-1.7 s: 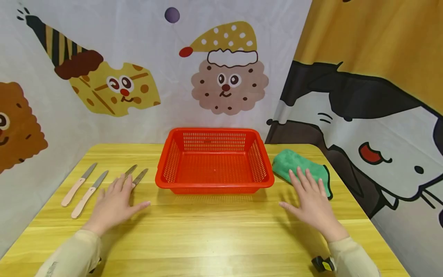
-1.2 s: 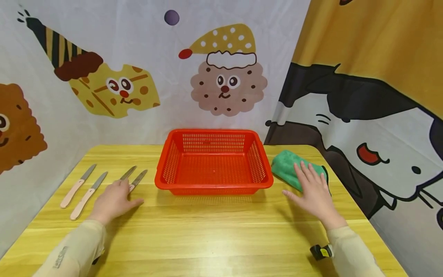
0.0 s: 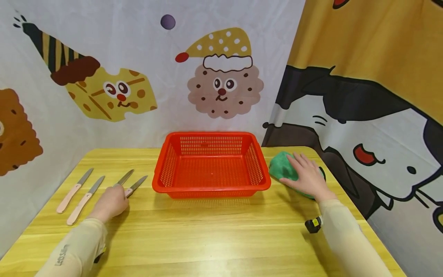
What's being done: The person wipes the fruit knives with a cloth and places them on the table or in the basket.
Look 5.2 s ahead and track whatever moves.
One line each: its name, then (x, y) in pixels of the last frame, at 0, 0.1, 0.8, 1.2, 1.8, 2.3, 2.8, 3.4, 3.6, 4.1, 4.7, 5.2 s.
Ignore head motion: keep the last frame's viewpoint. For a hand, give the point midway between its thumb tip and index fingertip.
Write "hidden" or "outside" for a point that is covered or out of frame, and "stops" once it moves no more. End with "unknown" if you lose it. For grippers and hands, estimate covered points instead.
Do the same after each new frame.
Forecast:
pink-handled fruit knife: (130, 191) (130, 191) (123, 183) (120, 182) (125, 177) (135, 174) (149, 173) (174, 168) (181, 166) (197, 158) (211, 162) (213, 163)
green cloth: (296, 174) (296, 174) (295, 173) (295, 172) (296, 173) (296, 175) (296, 178) (297, 169) (294, 157) (267, 155) (241, 167) (243, 167)
left hand: (122, 200) (123, 199) (123, 190) (122, 188) (126, 185) (137, 181) (151, 181) (178, 174) (184, 172) (202, 164) (213, 165) (216, 165)
right hand: (286, 168) (284, 166) (278, 165) (276, 167) (275, 169) (275, 170) (281, 166) (297, 143) (295, 133) (256, 130) (216, 150) (217, 150)

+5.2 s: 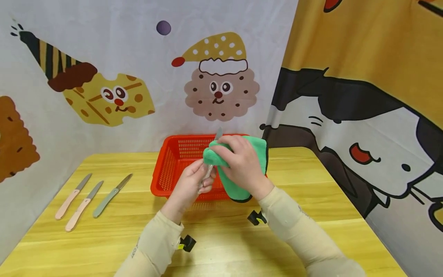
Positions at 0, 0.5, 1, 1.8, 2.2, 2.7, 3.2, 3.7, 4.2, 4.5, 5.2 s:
green cloth: (239, 167) (246, 160) (250, 156) (247, 161) (240, 168) (240, 168) (245, 161) (253, 159) (253, 162) (246, 169) (242, 171)
right hand: (214, 152) (225, 138) (231, 132) (224, 143) (213, 154) (216, 153) (224, 141) (237, 133) (235, 142) (221, 154) (215, 160)

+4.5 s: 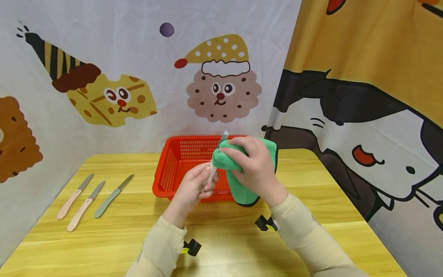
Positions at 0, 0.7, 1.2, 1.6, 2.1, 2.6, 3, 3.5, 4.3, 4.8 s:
pink-handled fruit knife: (213, 165) (215, 169) (217, 166) (219, 170) (214, 166) (207, 155) (205, 153) (208, 153) (212, 158) (213, 158)
green cloth: (248, 170) (244, 172) (249, 165) (255, 163) (259, 163) (261, 168) (259, 170) (245, 175) (246, 171) (249, 169)
left hand: (215, 170) (217, 170) (220, 170) (221, 174) (217, 172) (210, 159) (205, 153) (207, 152) (212, 157) (212, 156)
right hand: (223, 155) (217, 161) (224, 150) (236, 142) (253, 137) (257, 141) (256, 145) (240, 157) (221, 160) (226, 154)

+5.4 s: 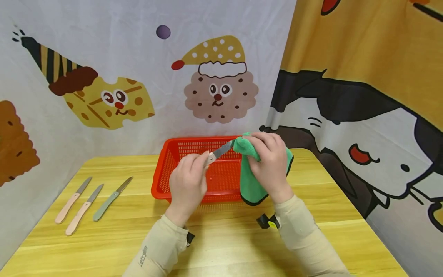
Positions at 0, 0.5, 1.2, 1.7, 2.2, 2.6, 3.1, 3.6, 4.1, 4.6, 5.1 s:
pink-handled fruit knife: (211, 158) (209, 154) (213, 161) (213, 159) (212, 160) (208, 156) (214, 159) (216, 159) (215, 160) (207, 156) (210, 149)
green cloth: (258, 168) (246, 174) (239, 176) (247, 168) (252, 166) (248, 168) (239, 174) (244, 169) (254, 164) (272, 163) (285, 173)
right hand: (247, 141) (240, 147) (226, 150) (237, 140) (245, 138) (247, 143) (222, 154) (232, 145) (247, 137) (290, 137) (309, 150)

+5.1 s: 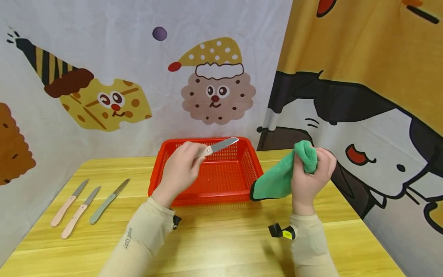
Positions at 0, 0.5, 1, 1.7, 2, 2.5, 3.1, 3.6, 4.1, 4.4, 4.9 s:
pink-handled fruit knife: (207, 150) (208, 136) (204, 139) (208, 150) (207, 156) (203, 162) (201, 169) (200, 175) stops
left hand: (206, 154) (208, 138) (204, 140) (208, 152) (207, 159) (205, 165) (200, 171) (200, 171) (207, 156) (207, 143) (185, 130)
right hand: (306, 151) (302, 152) (299, 153) (296, 153) stops

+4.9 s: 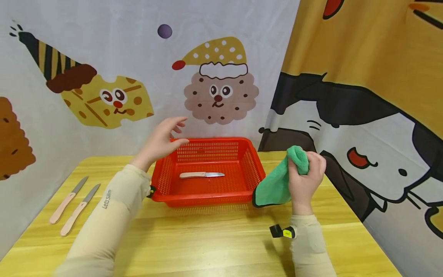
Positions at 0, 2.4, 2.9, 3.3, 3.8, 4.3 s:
green-handled fruit knife: hidden (111, 188) (120, 161) (145, 152) (180, 156) (201, 161)
green cloth: (280, 178) (277, 174) (271, 174) (263, 175) (247, 179) (235, 182)
left hand: (188, 130) (110, 187) (121, 162) (147, 156) (181, 159) (203, 166)
right hand: (298, 156) (292, 148) (285, 148) (274, 148) (254, 155) (233, 162)

